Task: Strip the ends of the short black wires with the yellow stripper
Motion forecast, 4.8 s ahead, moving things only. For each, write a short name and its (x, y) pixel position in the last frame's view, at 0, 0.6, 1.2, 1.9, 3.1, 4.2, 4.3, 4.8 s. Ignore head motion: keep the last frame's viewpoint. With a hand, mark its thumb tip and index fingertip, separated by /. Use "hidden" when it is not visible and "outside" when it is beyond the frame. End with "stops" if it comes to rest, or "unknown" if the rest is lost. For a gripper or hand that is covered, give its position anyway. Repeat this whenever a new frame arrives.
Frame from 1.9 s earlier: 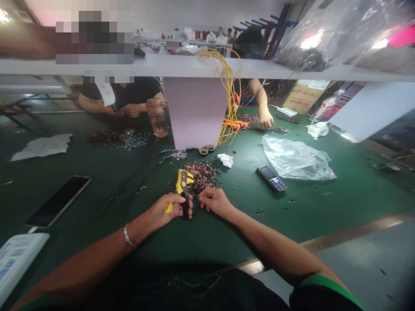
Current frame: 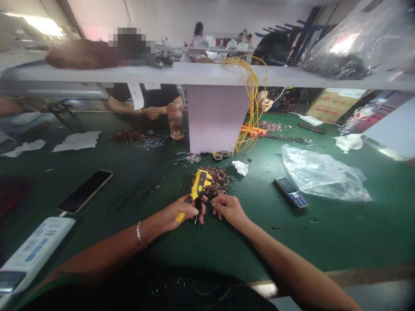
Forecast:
short black wire: (209, 202) (212, 200) (218, 196) (215, 201) (211, 213) (213, 210) (213, 211) (222, 199)
left hand: (196, 214)/(206, 201) (194, 220)/(207, 198) (197, 220)/(207, 210) (193, 226)/(208, 213) (191, 223)/(206, 193) (192, 220)/(211, 193) (192, 220)/(211, 194) (194, 222)/(213, 198)
right hand: (212, 204)/(212, 206) (213, 202)/(214, 203) (219, 195)/(220, 197) (215, 203)/(217, 204) (212, 217)/(212, 220) (213, 212)/(214, 216) (214, 212)/(215, 215) (223, 200)/(223, 202)

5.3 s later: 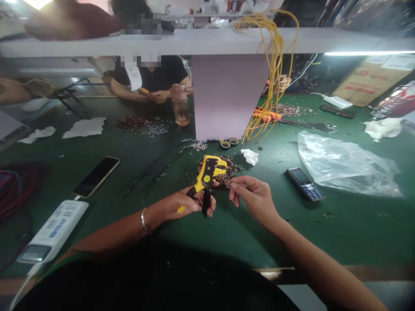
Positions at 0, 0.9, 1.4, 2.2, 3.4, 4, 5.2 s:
yellow and black wire stripper: (207, 179) (206, 179) (203, 181) (206, 186) (205, 187) (204, 188) (199, 174)
left hand: (199, 211)/(218, 189) (194, 210)/(214, 192) (196, 214)/(218, 194) (196, 218)/(217, 205) (196, 217)/(210, 211) (204, 215)/(208, 210) (198, 205)/(209, 194)

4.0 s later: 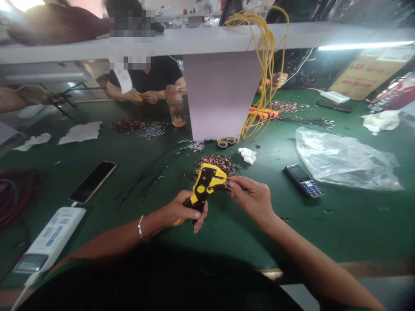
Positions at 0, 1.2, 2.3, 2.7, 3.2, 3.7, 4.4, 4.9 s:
yellow and black wire stripper: (201, 189) (195, 175) (190, 175) (187, 174) (194, 179) (213, 197) (212, 202) (210, 202)
short black wire: (227, 180) (225, 183) (215, 197) (214, 197) (225, 188) hidden hidden hidden
left hand: (201, 218)/(206, 212) (194, 207)/(206, 196) (184, 208)/(205, 193) (183, 206)/(203, 196) (188, 213)/(206, 196) (201, 212)/(209, 192) (199, 210)/(206, 194) (197, 208)/(203, 197)
right hand: (232, 183)/(225, 183) (230, 186)/(224, 187) (219, 200)/(211, 201) (217, 200)/(215, 201) (230, 191)/(226, 191) (222, 197)/(222, 201) (218, 204)/(226, 210) (220, 205)/(222, 206)

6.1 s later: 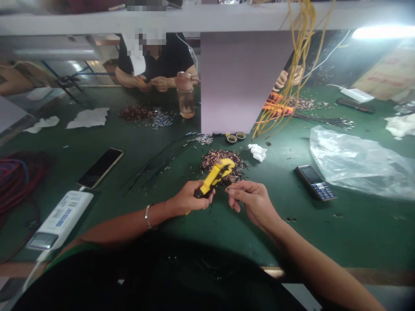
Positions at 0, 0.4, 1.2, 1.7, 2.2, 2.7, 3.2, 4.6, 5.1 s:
yellow and black wire stripper: (211, 179) (209, 173) (214, 181) (212, 183) (212, 183) (212, 182) (211, 184) (204, 170) (208, 175)
short black wire: (226, 189) (233, 182) (237, 177) (237, 179) (237, 179) (238, 179) (238, 179) (223, 192) (234, 182)
left hand: (209, 203)/(213, 195) (195, 200)/(217, 193) (199, 211)/(221, 204) (200, 213)/(216, 206) (201, 213)/(215, 207) (206, 211)/(212, 209) (208, 211)/(211, 207) (195, 199)/(214, 191) (200, 206)/(216, 192)
right hand: (229, 192)/(229, 192) (236, 184)/(236, 184) (239, 182)/(238, 183) (238, 183)/(237, 183) (239, 183)/(237, 185) (240, 183)/(239, 183) (241, 183)/(239, 183) (226, 194)/(225, 197) (236, 186)/(235, 189)

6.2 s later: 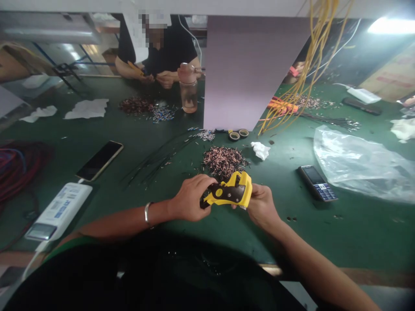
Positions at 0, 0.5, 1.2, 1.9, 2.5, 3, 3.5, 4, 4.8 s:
yellow and black wire stripper: (222, 192) (219, 191) (218, 190) (210, 172) (213, 175) (213, 178) (213, 180) stops
short black wire: hidden hidden hidden (226, 184) (237, 177) (239, 175) (240, 177) stops
left hand: (208, 204)/(218, 186) (207, 200)/(216, 187) (206, 199)/(212, 192) (206, 197)/(218, 189) (194, 204)/(223, 194) (198, 210)/(226, 198) (199, 211)/(228, 198) (199, 212)/(225, 199) (200, 212)/(219, 206)
right hand: (228, 198)/(233, 199) (230, 197)/(230, 199) (230, 199)/(230, 199) (229, 188)/(229, 191) (239, 180)/(238, 184) (244, 178)/(242, 183) (242, 181)/(241, 185) (242, 181)/(242, 186) (242, 183)/(242, 192)

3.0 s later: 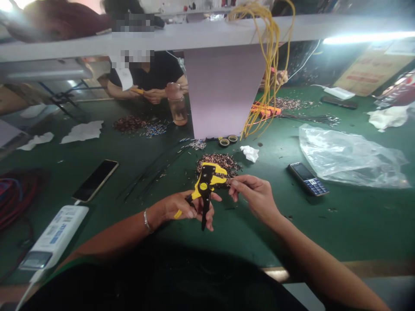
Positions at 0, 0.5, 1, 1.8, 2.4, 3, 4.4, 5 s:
yellow and black wire stripper: (204, 186) (204, 187) (205, 188) (204, 190) (203, 190) (203, 191) (203, 185) (212, 197)
short black wire: (228, 180) (228, 182) (229, 182) (229, 183) (229, 184) (231, 184) (219, 186) hidden
left hand: (191, 218)/(218, 203) (193, 220)/(220, 203) (193, 221)/(217, 204) (194, 221)/(212, 213) (201, 219)/(208, 214) (203, 221)/(206, 215) (199, 218)/(211, 198) (198, 206)/(208, 184)
right hand: (232, 183)/(231, 187) (231, 185)/(231, 189) (230, 185)/(231, 190) (231, 187)/(232, 196) (233, 187)/(232, 193) (233, 188)/(233, 194) (221, 188)/(222, 195) (214, 199)/(217, 201)

